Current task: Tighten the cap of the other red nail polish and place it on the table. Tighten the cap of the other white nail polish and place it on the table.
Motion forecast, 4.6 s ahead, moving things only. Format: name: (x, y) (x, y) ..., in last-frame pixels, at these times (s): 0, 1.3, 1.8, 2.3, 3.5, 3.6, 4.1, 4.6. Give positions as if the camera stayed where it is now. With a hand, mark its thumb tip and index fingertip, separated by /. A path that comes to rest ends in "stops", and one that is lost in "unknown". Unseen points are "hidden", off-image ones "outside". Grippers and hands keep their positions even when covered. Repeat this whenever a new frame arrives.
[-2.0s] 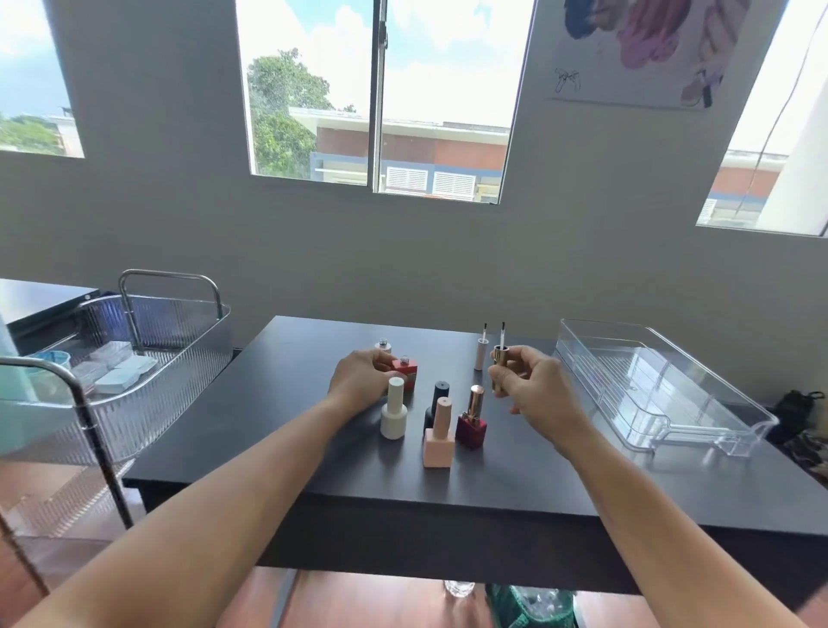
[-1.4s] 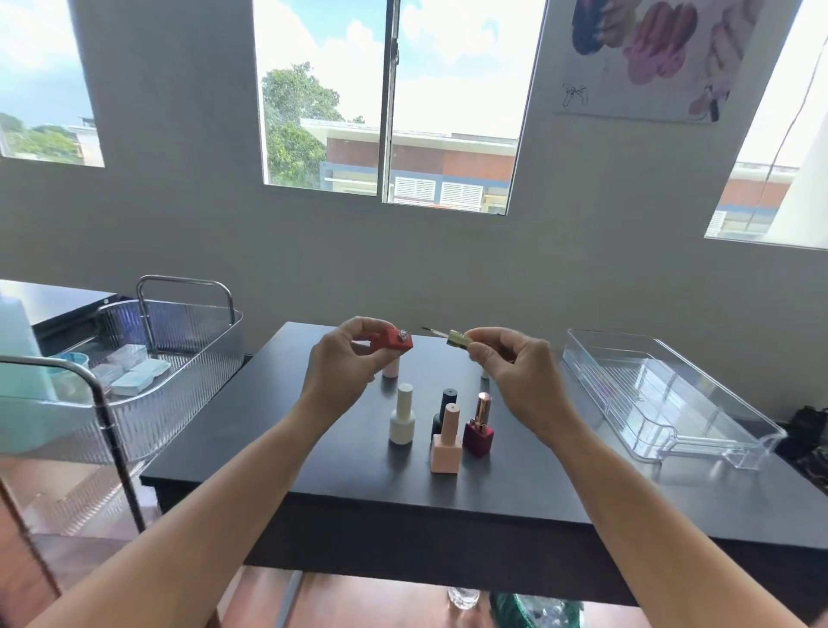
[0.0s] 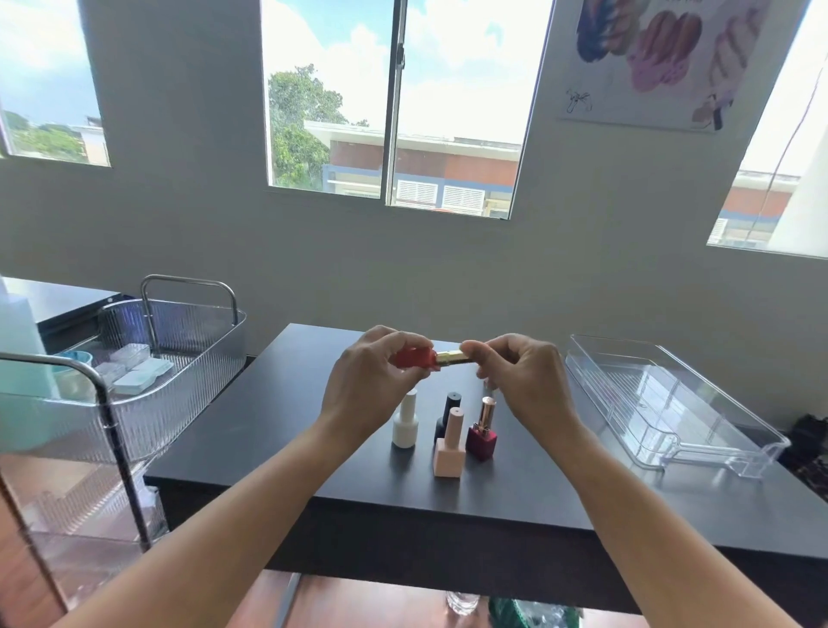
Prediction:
bright red nail polish bottle: (414, 357) (414, 356) (428, 352) (427, 349) (427, 397) stops
gold brush cap: (453, 357) (451, 358) (458, 357) (455, 351) (430, 362) stops
pinkish-white brush cap: hidden hidden hidden hidden (490, 367) (490, 367) (496, 364) (498, 343)
left hand: (430, 371)/(433, 349) (425, 369)/(431, 345) (436, 361)/(440, 341) (432, 357)/(433, 338) (417, 409)/(419, 389) (417, 408)/(421, 386) (401, 372)/(381, 351) (397, 365)/(384, 356)
right hand: (466, 339)/(477, 364) (471, 349)/(482, 365) (473, 357)/(482, 366) (467, 351)/(477, 367) (487, 366)/(491, 361) (488, 366)/(492, 363) (493, 361)/(493, 358) (492, 348)/(498, 334)

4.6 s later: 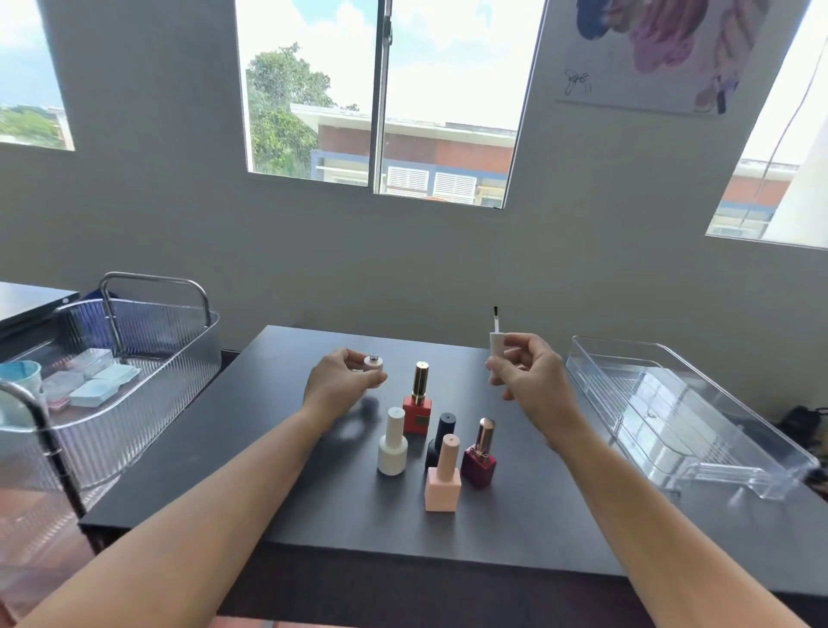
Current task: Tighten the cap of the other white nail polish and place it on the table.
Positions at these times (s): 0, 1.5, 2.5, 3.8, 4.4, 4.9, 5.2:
pinkish-white nail polish bottle: (371, 368) (376, 371) (392, 384) (388, 397) (392, 401) (402, 407) (402, 417)
pinkish-white brush cap: (497, 355) (459, 360) (439, 378) (435, 389) (437, 394) (445, 399) (446, 414)
left hand: (384, 375)/(370, 365) (404, 384)/(392, 349) (413, 403)/(410, 362) (412, 414)/(411, 379) (418, 418)/(418, 382) (425, 424)/(424, 387) (419, 434)/(418, 402)
right hand: (490, 359)/(497, 343) (479, 351)/(469, 347) (456, 370)/(462, 371) (448, 384)/(456, 390) (452, 381)/(470, 408) (461, 398)/(454, 389) (463, 412)/(457, 423)

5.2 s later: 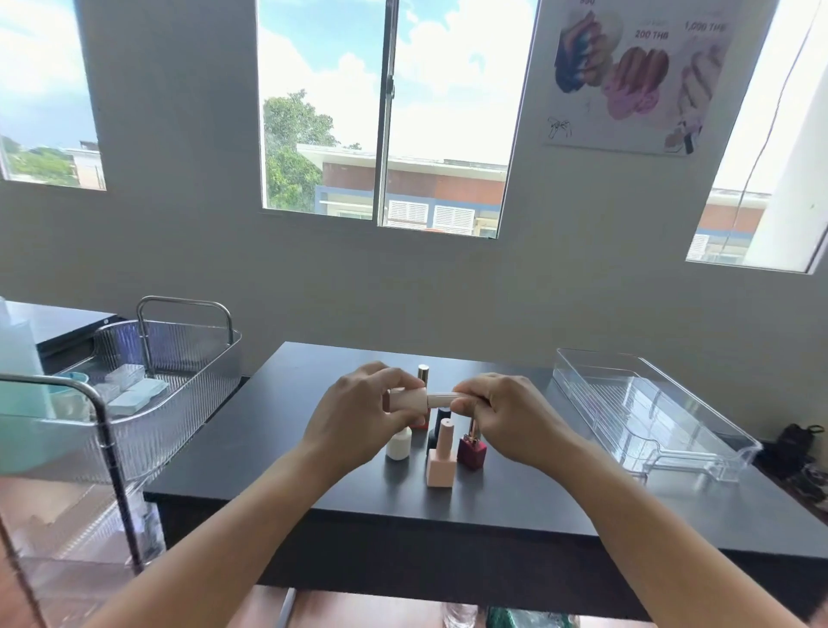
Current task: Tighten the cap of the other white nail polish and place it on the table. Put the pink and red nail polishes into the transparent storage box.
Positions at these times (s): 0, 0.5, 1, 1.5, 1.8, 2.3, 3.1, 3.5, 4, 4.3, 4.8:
pinkish-white nail polish bottle: (408, 400) (407, 404) (395, 404) (394, 450) (396, 462) (395, 469) (568, 413) (605, 360) (577, 361) (572, 366) (570, 368)
pinkish-white brush cap: (442, 400) (439, 403) (422, 389) (398, 412) (400, 422) (400, 426) (575, 369) (610, 333) (585, 341) (579, 345) (576, 345)
square pink nail polish bottle: (440, 464) (440, 464) (440, 464) (440, 464) (441, 467) (442, 469) (596, 405) (631, 365) (599, 367) (593, 369) (592, 369)
left hand: (421, 415)/(420, 390) (419, 417)/(414, 393) (411, 409)/(409, 383) (403, 455)/(399, 436) (403, 469)/(401, 444) (414, 431)/(398, 425) (572, 367)/(565, 360) (607, 329)/(601, 320) (589, 335)/(588, 333) (583, 339)/(580, 337) (582, 333)/(572, 321)
right hand: (456, 398)/(452, 408) (452, 403)/(445, 411) (433, 377)/(432, 372) (431, 419)/(439, 418) (433, 434)/(442, 428) (441, 431)/(444, 428) (612, 373)/(606, 371) (645, 338)/(640, 339) (610, 350)/(605, 355) (603, 355)/(599, 359) (596, 346)/(599, 337)

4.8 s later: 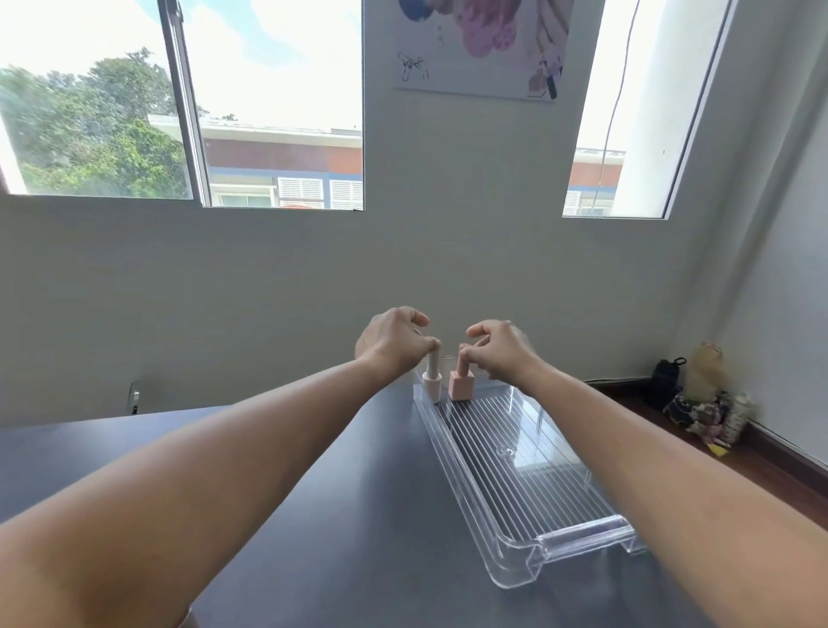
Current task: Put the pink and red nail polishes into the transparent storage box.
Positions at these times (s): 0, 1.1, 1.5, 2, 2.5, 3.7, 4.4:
bright red nail polish bottle: (78, 620) (78, 620) (75, 618) (103, 592) (308, 468) (494, 380) (488, 381)
gold brush cap: (63, 547) (63, 547) (70, 542) (101, 521) (306, 393) (498, 353) (489, 351)
dark red nail polish bottle: outside outside outside outside (413, 455) (513, 375) (508, 379)
left hand: (438, 339)/(427, 321) (77, 500)/(76, 441) (86, 557)/(89, 527) (121, 510)/(115, 498) (323, 384)/(309, 366) (506, 339)/(499, 339) (501, 339)/(484, 326)
right hand: (461, 352)/(466, 336) (215, 516)/(221, 501) (138, 623)/(189, 555) (223, 583)/(224, 579) (436, 402)/(415, 402) (527, 350)/(524, 350) (519, 351)/(528, 356)

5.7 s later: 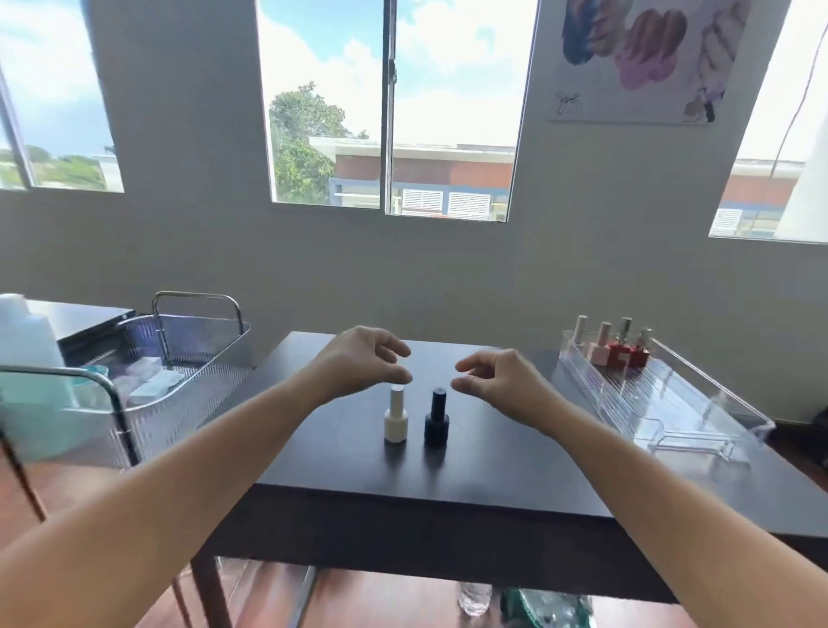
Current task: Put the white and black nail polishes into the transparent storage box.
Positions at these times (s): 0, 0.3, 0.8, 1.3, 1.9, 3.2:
white nail polish bottle: (396, 421) (396, 423) (425, 407) (581, 351) (631, 357) (631, 365)
black nail polish bottle: (436, 425) (437, 425) (460, 418) (660, 349) (664, 358) (653, 369)
left hand: (412, 377)/(409, 356) (408, 404)/(403, 384) (435, 384)/(433, 377) (590, 331)/(588, 323) (643, 343)/(642, 338) (630, 325)/(632, 320)
right hand: (454, 381)/(457, 370) (432, 402)/(436, 388) (464, 393)/(460, 391) (672, 325)/(665, 319) (670, 340)/(665, 336) (658, 348)/(652, 345)

